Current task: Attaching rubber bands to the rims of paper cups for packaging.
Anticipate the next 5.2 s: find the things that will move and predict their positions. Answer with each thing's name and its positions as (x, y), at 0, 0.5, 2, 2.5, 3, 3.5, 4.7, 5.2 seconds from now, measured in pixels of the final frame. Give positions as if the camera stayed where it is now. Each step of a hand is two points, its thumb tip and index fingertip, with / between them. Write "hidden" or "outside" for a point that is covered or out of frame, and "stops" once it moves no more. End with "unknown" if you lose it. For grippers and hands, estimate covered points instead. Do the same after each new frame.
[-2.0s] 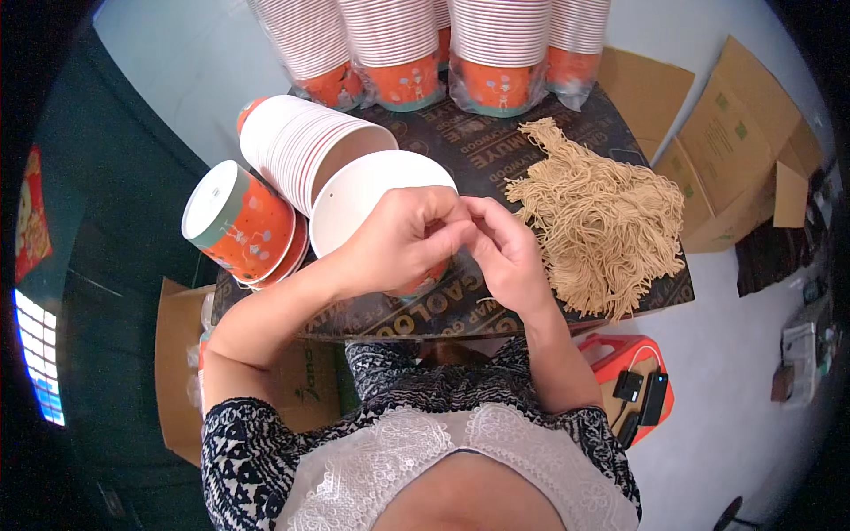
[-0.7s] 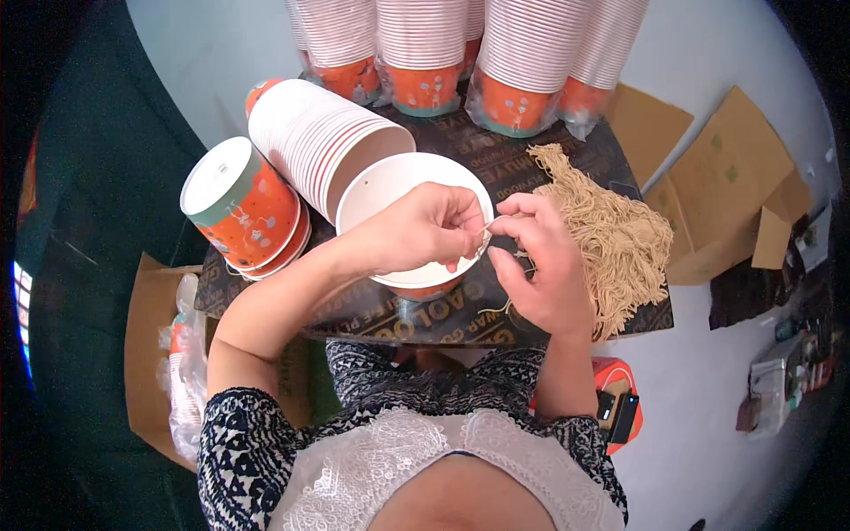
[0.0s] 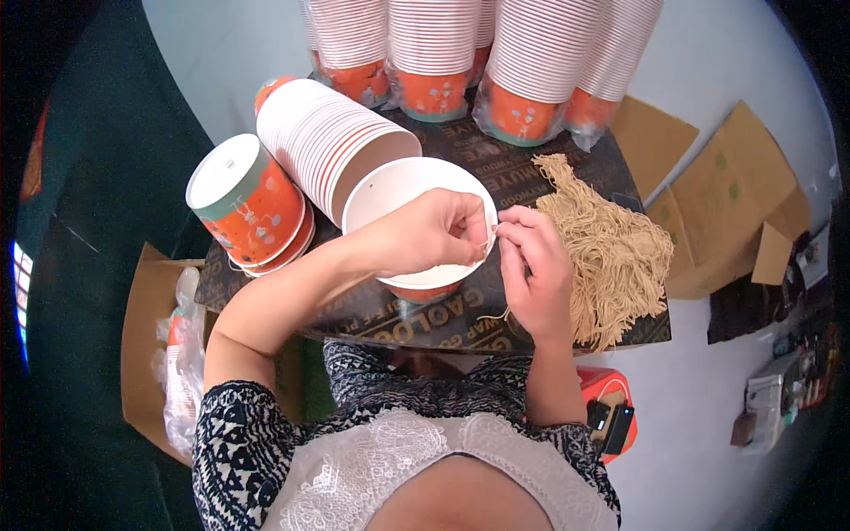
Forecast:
tan string: (491, 234) (483, 230) (502, 234) (496, 242) (490, 252) (490, 260) stops
left hand: (476, 260)/(479, 253) (474, 240)/(474, 228) (488, 247)/(490, 241) (484, 248)/(482, 248) (477, 232)/(469, 241) (472, 243)/(467, 243) (479, 268)/(471, 263) (482, 274)/(475, 266)
right hand: (503, 243)/(503, 233) (489, 236)/(487, 223) (493, 248)/(492, 244) (501, 256)/(506, 252) (504, 273)/(510, 267) (503, 267)/(509, 263) (490, 260)/(491, 263) (484, 259)/(486, 267)

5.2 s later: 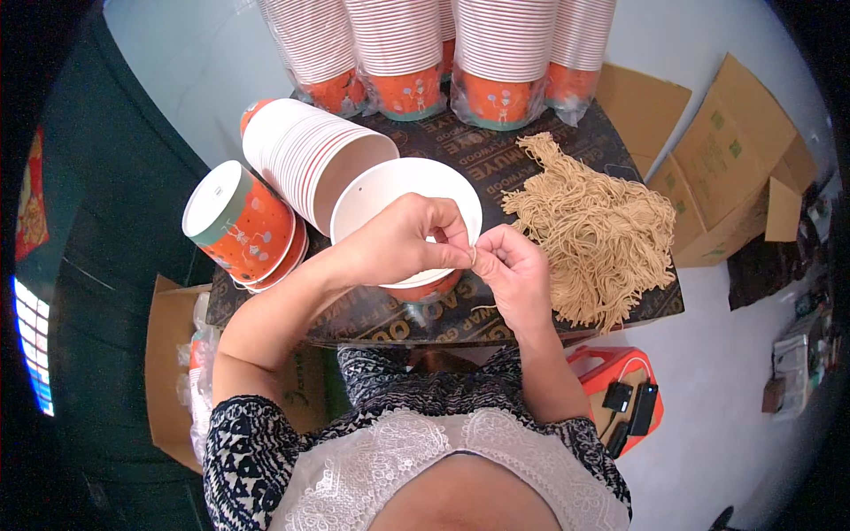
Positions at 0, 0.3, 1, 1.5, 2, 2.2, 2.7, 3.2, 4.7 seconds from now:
orange paper cup with white inside: (406, 226) (405, 226) (404, 226) (387, 227) (395, 230) (416, 231) (417, 233) (417, 233) (392, 243)
tan string: (474, 254) (471, 260) (470, 263) (475, 274) (457, 298) (502, 257) (494, 288) (475, 290) (447, 277)
left hand: (465, 264)/(457, 256) (456, 257)/(454, 257) (424, 238)/(418, 242) (326, 277)/(332, 263) (437, 268)/(454, 202) (404, 289)/(402, 251) (481, 340)/(469, 303) (440, 353)/(442, 350) (389, 280)/(381, 278)
right hand: (467, 248)/(471, 256) (479, 267)/(482, 269) (505, 285)/(503, 281) (522, 317)/(512, 315) (450, 349)/(441, 347) (511, 275)/(490, 275) (511, 275)/(490, 273) (443, 355)/(442, 333) (464, 284)/(461, 290)

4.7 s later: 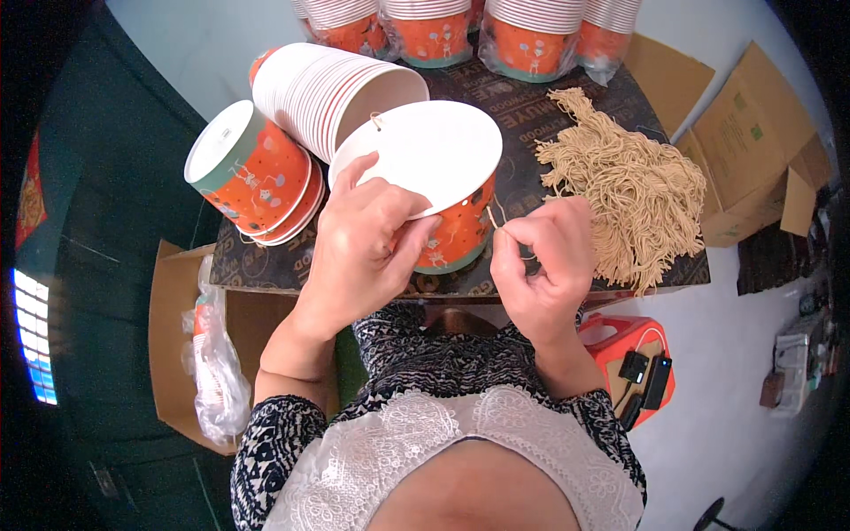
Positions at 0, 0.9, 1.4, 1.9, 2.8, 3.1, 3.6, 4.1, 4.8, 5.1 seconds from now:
orange paper cup with white inside: (428, 182) (426, 182) (419, 182) (423, 177) (440, 184) (449, 181) (420, 176) (418, 182) stops
tan string: (494, 219) (476, 222) (475, 220) (479, 224) (523, 212) (542, 210) (514, 185) (509, 187) (505, 187) (488, 208)
left hand: (426, 221)/(419, 217) (428, 234)/(425, 230) (437, 229)/(447, 200) (458, 225)/(466, 214) (456, 244)/(450, 249) (463, 239)/(455, 245) (471, 225)/(456, 230) (491, 213)/(483, 222) (497, 219)/(486, 214) (489, 208)/(481, 205)
right hand: (510, 228)/(511, 233) (485, 231)/(490, 245) (484, 230)/(493, 240) (484, 231)/(491, 236) (526, 192)/(534, 190) (550, 163)/(546, 146) (504, 154)/(470, 155) (506, 158)/(482, 144) (503, 157)/(478, 143) (519, 179)/(514, 170)

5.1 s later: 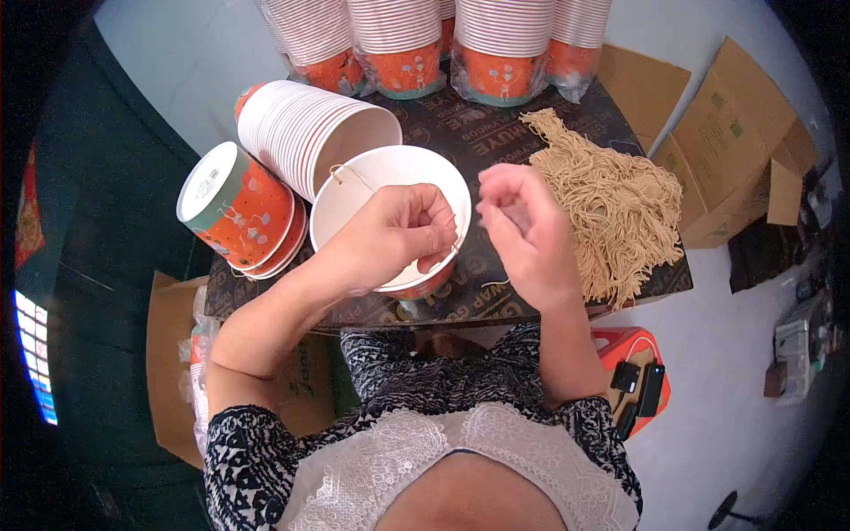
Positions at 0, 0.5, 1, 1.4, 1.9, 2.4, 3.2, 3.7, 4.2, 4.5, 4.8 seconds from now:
orange paper cup with white inside: (393, 222) (396, 220) (396, 220) (399, 218) (397, 213) (398, 215) (402, 206) stops
tan string: (454, 239) (457, 225) (456, 242) (455, 234) (452, 239) (455, 243) (449, 244) (447, 221) stops
left hand: (455, 239)/(447, 237) (459, 242)/(449, 241) (453, 239)/(445, 234) (448, 257)/(443, 248) (435, 259)/(438, 246) (443, 254)/(433, 242) (438, 240)/(434, 230) (426, 262)/(428, 255) stops
right hand: (483, 209)/(477, 201) (466, 240)/(472, 227) (470, 247)/(470, 241) (473, 240)/(470, 232) (464, 245)/(452, 229) (467, 249)/(473, 244) (460, 255)/(463, 248) (461, 254)/(466, 244) (457, 257)/(459, 251) (454, 264)/(456, 257) (460, 263)/(459, 266)

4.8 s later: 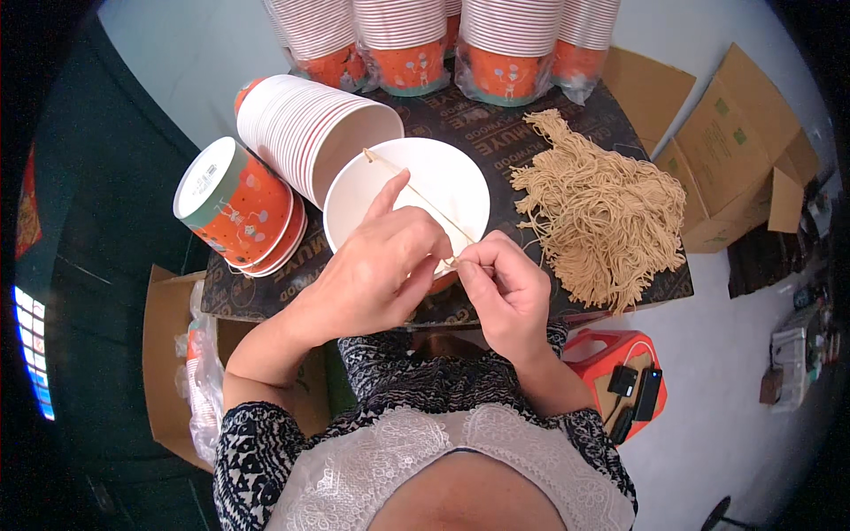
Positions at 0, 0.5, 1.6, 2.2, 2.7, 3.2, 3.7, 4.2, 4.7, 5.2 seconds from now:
orange paper cup with white inside: (406, 212) (409, 212) (216, 326) (182, 164) (212, 206) (220, 205) stops
tan string: (454, 226) (471, 215) hidden hidden hidden hidden hidden hidden hidden hidden
orange paper cup with white inside: (356, 137) (356, 137) (356, 137) (356, 137) (356, 137) (346, 160) (356, 167) (372, 188) (406, 245) (409, 217)
tan string: hidden hidden (521, 252) (521, 252) (521, 252) (521, 252) (521, 252) (521, 252) (521, 252) (525, 271)
left hand: (430, 264)/(431, 258) (423, 272)/(425, 273) (150, 330)/(152, 308) (250, 148)/(241, 130) (312, 231)/(303, 225) (320, 157)/(314, 150) (316, 174)/(312, 168) (335, 200)/(328, 184) (327, 203)/(323, 201) (299, 195)/(302, 191)
right hand: (461, 267)/(459, 269) (489, 245)/(496, 254) (525, 292)/(506, 285) (521, 265)/(503, 276) (513, 261)/(499, 271) (503, 263)/(488, 274) (499, 264)/(486, 274) (500, 266)/(485, 277) (566, 254)/(552, 254) (523, 281)/(526, 276)

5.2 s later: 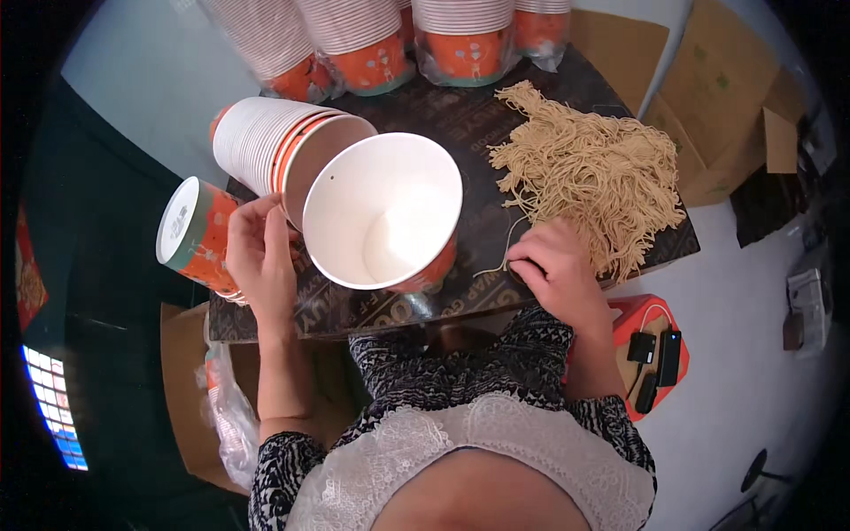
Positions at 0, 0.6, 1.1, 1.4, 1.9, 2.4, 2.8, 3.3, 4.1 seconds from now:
orange paper cup with white inside: (386, 215) (386, 215) (386, 215) (386, 215) (386, 215) (386, 215) (384, 211) (372, 221) (371, 225)
tan string: (506, 252) (468, 271) (448, 322) (438, 304) (455, 250) (449, 246) (434, 241) (449, 252) (417, 228)
left hand: (276, 213)/(279, 209) (353, 312)/(359, 313) (453, 313)/(441, 329) (433, 307)/(431, 320) (417, 319)/(418, 334) (345, 281)/(352, 278) (416, 245)/(432, 219) (422, 246)/(419, 243) (416, 252)/(406, 261)
right hand: (516, 262)/(518, 256) (479, 275)/(488, 272) (460, 327)/(473, 315) (460, 310)/(466, 302) (467, 254)/(476, 256) (460, 249)/(466, 249) (450, 250)/(458, 247) (461, 260)/(471, 255) (443, 220)/(440, 211)

